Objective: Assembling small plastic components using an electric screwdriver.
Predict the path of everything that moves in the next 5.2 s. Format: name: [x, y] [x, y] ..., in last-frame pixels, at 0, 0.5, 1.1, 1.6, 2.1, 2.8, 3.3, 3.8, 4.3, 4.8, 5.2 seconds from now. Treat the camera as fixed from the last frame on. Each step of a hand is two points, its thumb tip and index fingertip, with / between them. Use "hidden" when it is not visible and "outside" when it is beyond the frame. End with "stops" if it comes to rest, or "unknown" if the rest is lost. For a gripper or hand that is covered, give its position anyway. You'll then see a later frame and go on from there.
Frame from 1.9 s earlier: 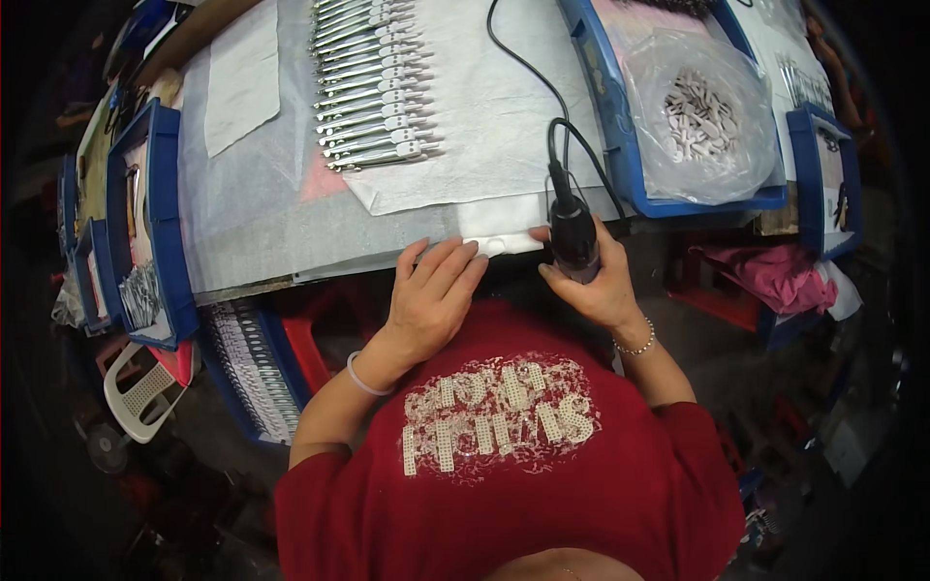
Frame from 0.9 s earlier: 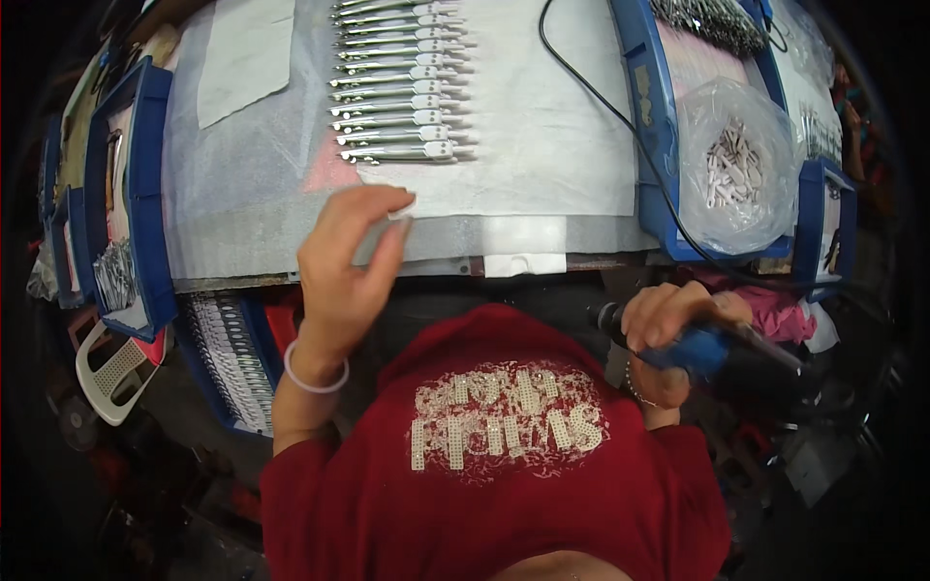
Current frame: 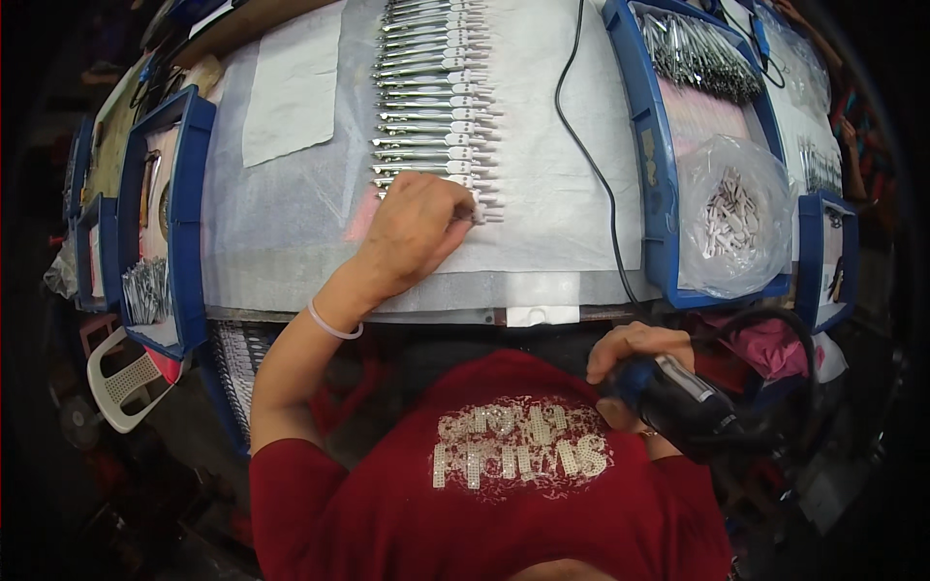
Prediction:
blue and black electric screwdriver: [673, 398] [619, 344] [601, 350] [634, 349] [587, 403] [568, 396] [552, 391] [562, 381] [588, 396] [577, 383] [575, 382]
silver drawing compass with white head: [471, 212] [506, 337] [532, 341] [534, 325] stops
left hand: [461, 226]/[470, 206] [509, 343]/[514, 337] [526, 317]/[553, 344] [534, 320]/[555, 343] [547, 333]/[566, 340] [551, 339]/[567, 351] stops
right hand: [591, 415]/[637, 345] [568, 360]/[581, 313] [554, 375]/[569, 319] [567, 374]/[590, 316] [557, 461]/[610, 415] [527, 445]/[578, 405] [509, 439]/[558, 401] [523, 430]/[569, 383] [548, 437]/[599, 394] [531, 426]/[578, 384] [532, 424]/[578, 383]

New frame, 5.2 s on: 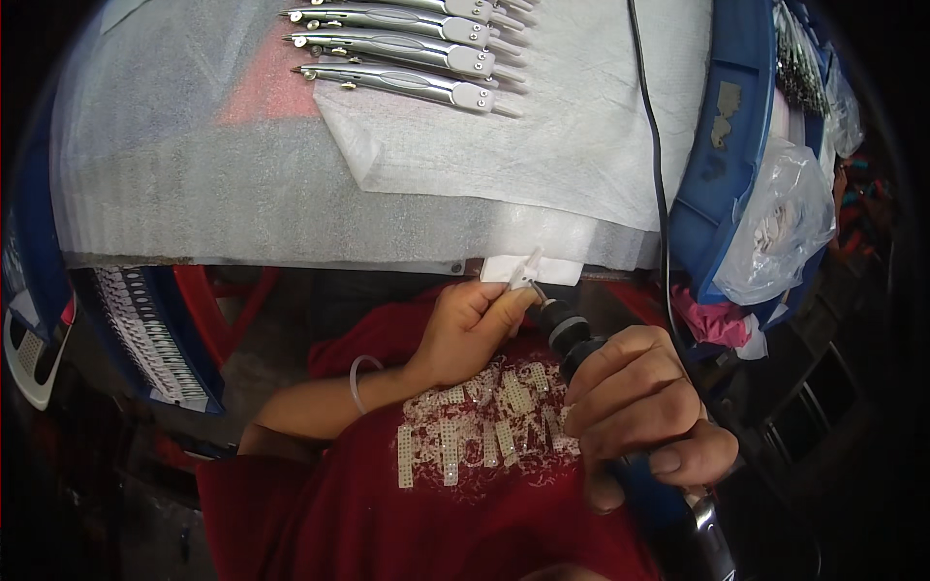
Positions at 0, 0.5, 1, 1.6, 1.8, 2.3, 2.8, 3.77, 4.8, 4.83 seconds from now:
blue and black electric screwdriver: [639, 450] [638, 455] [627, 458] [653, 454] [650, 452] [682, 460] [658, 207] [762, 320] [762, 377] [759, 382]
silver drawing compass with white head: [520, 276] [519, 273] [521, 274] [519, 270] [519, 271] [524, 269] [526, 299] outside hidden hidden
left hand: [525, 294]/[536, 306] [526, 288]/[530, 313] [526, 289]/[525, 317] [526, 286]/[538, 301] [526, 287]/[537, 301] [528, 281]/[538, 299] [527, 256]/[545, 313] outside [387, 23]/outside [432, 51]/[473, 29]
right hand: [568, 492]/[650, 460] [568, 497]/[663, 471] [554, 496]/[632, 469] [584, 499]/[688, 456] [576, 480]/[667, 452] [622, 481]/[712, 424] [626, 249]/[592, 179] [724, 348]/[727, 246] [729, 404]/[748, 295] [725, 410]/[744, 298]

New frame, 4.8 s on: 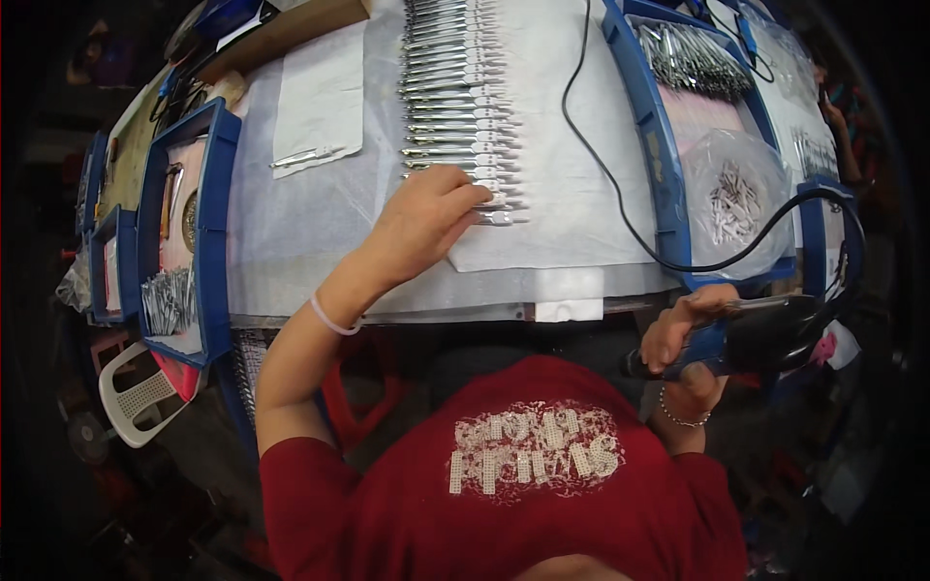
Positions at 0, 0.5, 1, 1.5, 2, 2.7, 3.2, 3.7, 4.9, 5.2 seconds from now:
blue and black electric screwdriver: [734, 341] [726, 364] [709, 344] [645, 336] [624, 338] [633, 371] [605, 362] [595, 359] [615, 362] [612, 357]
silver drawing compass with white head: [491, 200] [497, 206] [529, 290] [554, 342] [557, 340] [564, 325] stops
left hand: [470, 213]/[484, 196] [482, 218]/[492, 200] [524, 308]/[526, 274] [551, 324]/[580, 347] [549, 316]/[573, 343] [571, 334]/[588, 344] stops
right hand: [690, 367]/[696, 287] [675, 394]/[681, 318] [635, 363]/[661, 305] [594, 360]/[605, 319] [580, 370]/[591, 322] [605, 430]/[660, 359] [577, 432]/[611, 351] [554, 404]/[596, 360] [586, 425]/[620, 345] [572, 409]/[610, 350]

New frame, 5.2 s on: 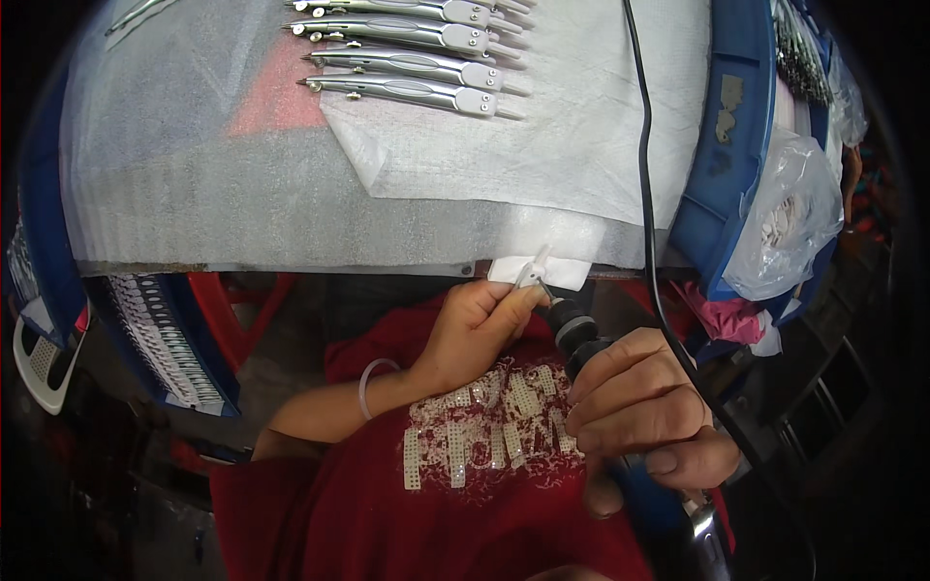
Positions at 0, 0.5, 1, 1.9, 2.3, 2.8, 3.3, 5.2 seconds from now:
blue and black electric screwdriver: [642, 453] [640, 455] [638, 465] [649, 466] [646, 460] [738, 434] [697, 226] [748, 250]
silver drawing compass with white head: [527, 275] [527, 275] [530, 275] [528, 275] [529, 276] [523, 299] [558, 328] hidden
left hand: [531, 293]/[547, 309] [533, 295]/[548, 307] [534, 293]/[546, 314] [533, 293]/[547, 310] [532, 295]/[547, 309] [528, 272]/[552, 300] [543, 267]/[563, 324] unknown
right hand: [564, 500]/[650, 459] [563, 512]/[654, 468] [563, 506]/[656, 479] [575, 507]/[674, 474] [575, 509]/[667, 458] [706, 435]/[758, 376] [657, 273]/[618, 198] [614, 286]/[644, 240]

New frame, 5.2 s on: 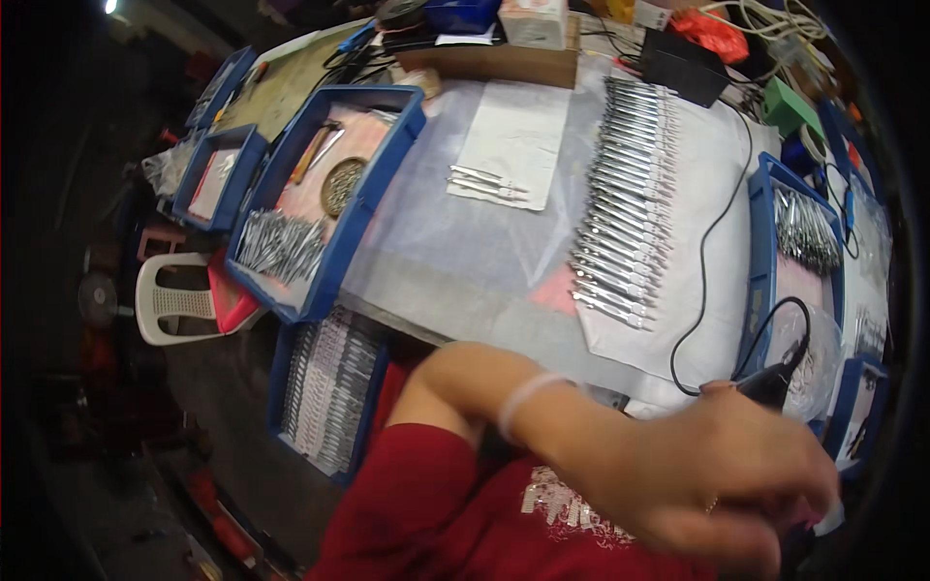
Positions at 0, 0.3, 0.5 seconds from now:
blue and black electric screwdriver: [763, 389] [752, 439] [761, 444]
right hand: [682, 426]/[701, 399] [679, 453]/[690, 414] [671, 459]/[684, 421]

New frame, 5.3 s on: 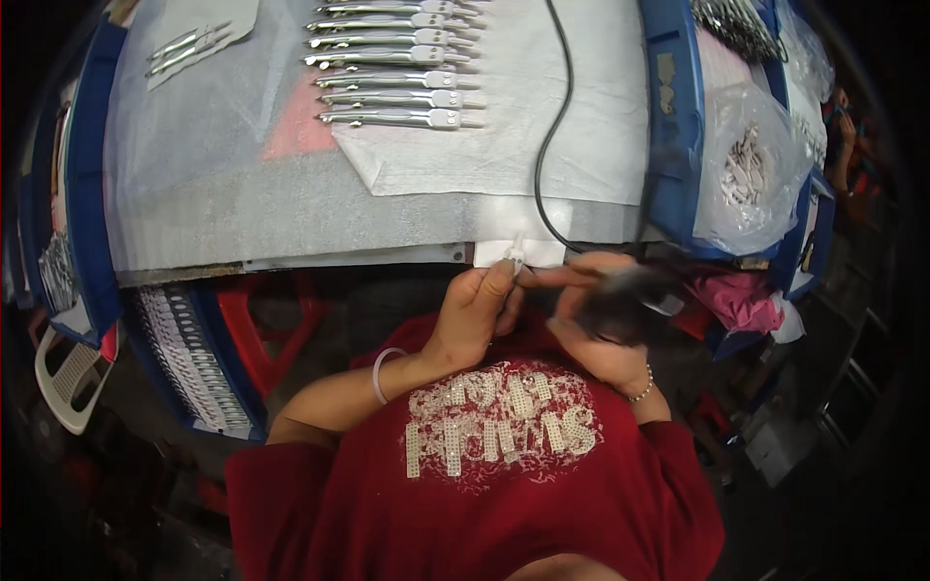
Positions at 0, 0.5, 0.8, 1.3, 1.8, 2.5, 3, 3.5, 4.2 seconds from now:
blue and black electric screwdriver: [628, 305] [618, 421] [593, 400] [598, 395] [584, 391] [579, 392] [616, 399] [617, 392] [610, 384]
left hand: [506, 263]/[531, 286] [522, 279]/[542, 287] [522, 278]/[543, 287] [520, 280]/[541, 290] [521, 284]/[541, 292] [522, 281]/[523, 314] [521, 282]/[538, 295] stops
right hand: [552, 324]/[578, 266] [568, 475]/[664, 421] [539, 466]/[621, 399] [533, 444]/[619, 394] [518, 436]/[595, 388] [528, 450]/[597, 377] [552, 443]/[645, 384] [568, 462]/[655, 381] [556, 467]/[639, 388]

